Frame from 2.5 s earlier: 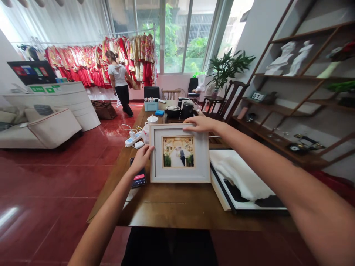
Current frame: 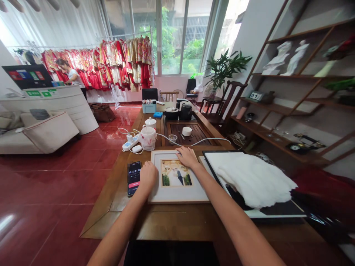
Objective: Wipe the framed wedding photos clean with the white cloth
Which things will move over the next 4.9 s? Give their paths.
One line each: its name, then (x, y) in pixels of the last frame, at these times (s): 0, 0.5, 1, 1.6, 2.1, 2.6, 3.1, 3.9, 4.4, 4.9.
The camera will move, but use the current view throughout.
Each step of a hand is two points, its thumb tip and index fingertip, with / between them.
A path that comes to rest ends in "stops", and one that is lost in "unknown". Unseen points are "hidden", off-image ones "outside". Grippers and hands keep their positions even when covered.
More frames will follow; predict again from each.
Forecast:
white cloth: (255, 178) (255, 178) (248, 171) (197, 158) (175, 161) (173, 164) (171, 159) (170, 165) (174, 166) (174, 161)
left hand: (154, 167)/(151, 165) (168, 172)/(166, 164) (168, 173)/(168, 166) (171, 177)/(166, 164) (172, 190)/(164, 162) (171, 189)/(158, 160) (172, 191)/(160, 160) (170, 188)/(159, 162) (171, 189)/(159, 161) (172, 190)/(160, 161)
right hand: (177, 155)/(177, 150) (197, 169)/(199, 154) (235, 181)/(237, 165) (206, 178)/(197, 159) (178, 185)/(172, 165) (175, 188)/(171, 173) (170, 180)/(167, 167) (171, 187)/(171, 179) (175, 188)/(173, 179) (174, 180)/(171, 171)

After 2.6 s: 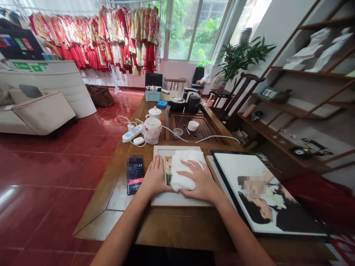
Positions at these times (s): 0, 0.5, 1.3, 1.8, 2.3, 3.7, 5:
white cloth: (187, 169) (184, 162) (183, 170) (188, 171) (188, 165) (191, 174) (169, 148)
left hand: (177, 192)/(163, 158) (178, 194)/(166, 158) (175, 190)/(164, 159) (177, 192)/(164, 159) (178, 194)/(166, 159) (175, 191)/(166, 159) (179, 195)/(170, 163)
right hand: (182, 191)/(178, 174) (176, 181)/(173, 166) (178, 190)/(177, 181) (182, 193)/(180, 181) (181, 183)/(178, 171) (185, 193)/(182, 182) (161, 160)/(161, 152)

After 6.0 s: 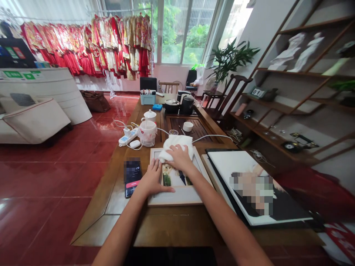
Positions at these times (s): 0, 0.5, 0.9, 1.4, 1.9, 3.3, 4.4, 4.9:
white cloth: (177, 148) (193, 148) (195, 157) (203, 175) (194, 153) (180, 178) (190, 178) (190, 163)
right hand: (166, 161)/(166, 153) (181, 158)/(183, 152) (185, 168)/(186, 163) (190, 188)/(190, 179) (180, 161)/(183, 154) (165, 202)/(165, 186) (180, 200)/(178, 187) (182, 180)/(180, 169)

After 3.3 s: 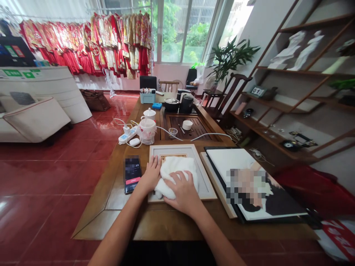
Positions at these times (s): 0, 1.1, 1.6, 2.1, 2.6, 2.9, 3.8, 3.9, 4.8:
white cloth: (177, 174) (187, 174) (188, 160) (191, 167) (187, 158) (189, 164) (191, 167) (194, 173) (193, 172)
right hand: (163, 197)/(163, 182) (177, 195)/(176, 183) (180, 177)/(178, 166) (184, 185)/(181, 175) (181, 173)/(179, 164) (183, 181)/(181, 170) (186, 186)/(182, 175) (190, 193)/(186, 182) (187, 191)/(184, 181)

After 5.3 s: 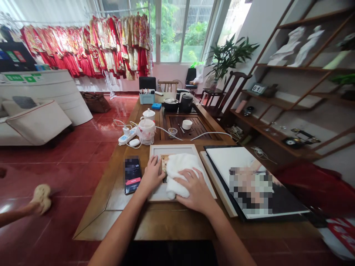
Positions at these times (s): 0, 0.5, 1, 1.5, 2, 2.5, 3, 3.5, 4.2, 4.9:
white cloth: (184, 174) (184, 174) (193, 172) (192, 173) (190, 174) (194, 172) (178, 172) (193, 170) (187, 157) (187, 156)
right hand: (177, 195)/(174, 181) (174, 195)/(172, 181) (187, 192)/(183, 180) (185, 192)/(181, 179) (179, 197)/(177, 182) (185, 193)/(183, 181) (169, 196)/(167, 181) (188, 191)/(185, 181) (181, 173)/(179, 164) (179, 170)/(178, 160)

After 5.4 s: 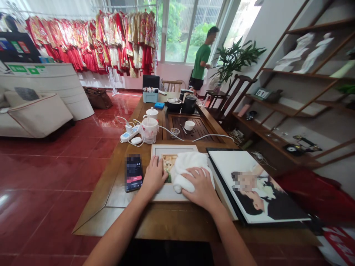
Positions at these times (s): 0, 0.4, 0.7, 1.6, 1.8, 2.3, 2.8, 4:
white cloth: (192, 170) (187, 157) (189, 169) (184, 165) (182, 158) (182, 167) (181, 170) (184, 158)
right hand: (183, 188)/(181, 178) (177, 171)/(176, 160) (179, 187)/(178, 177) (176, 182)/(173, 171) (173, 173)/(171, 162) (176, 186)/(173, 175) (178, 190)/(174, 180) (176, 174)/(174, 163)

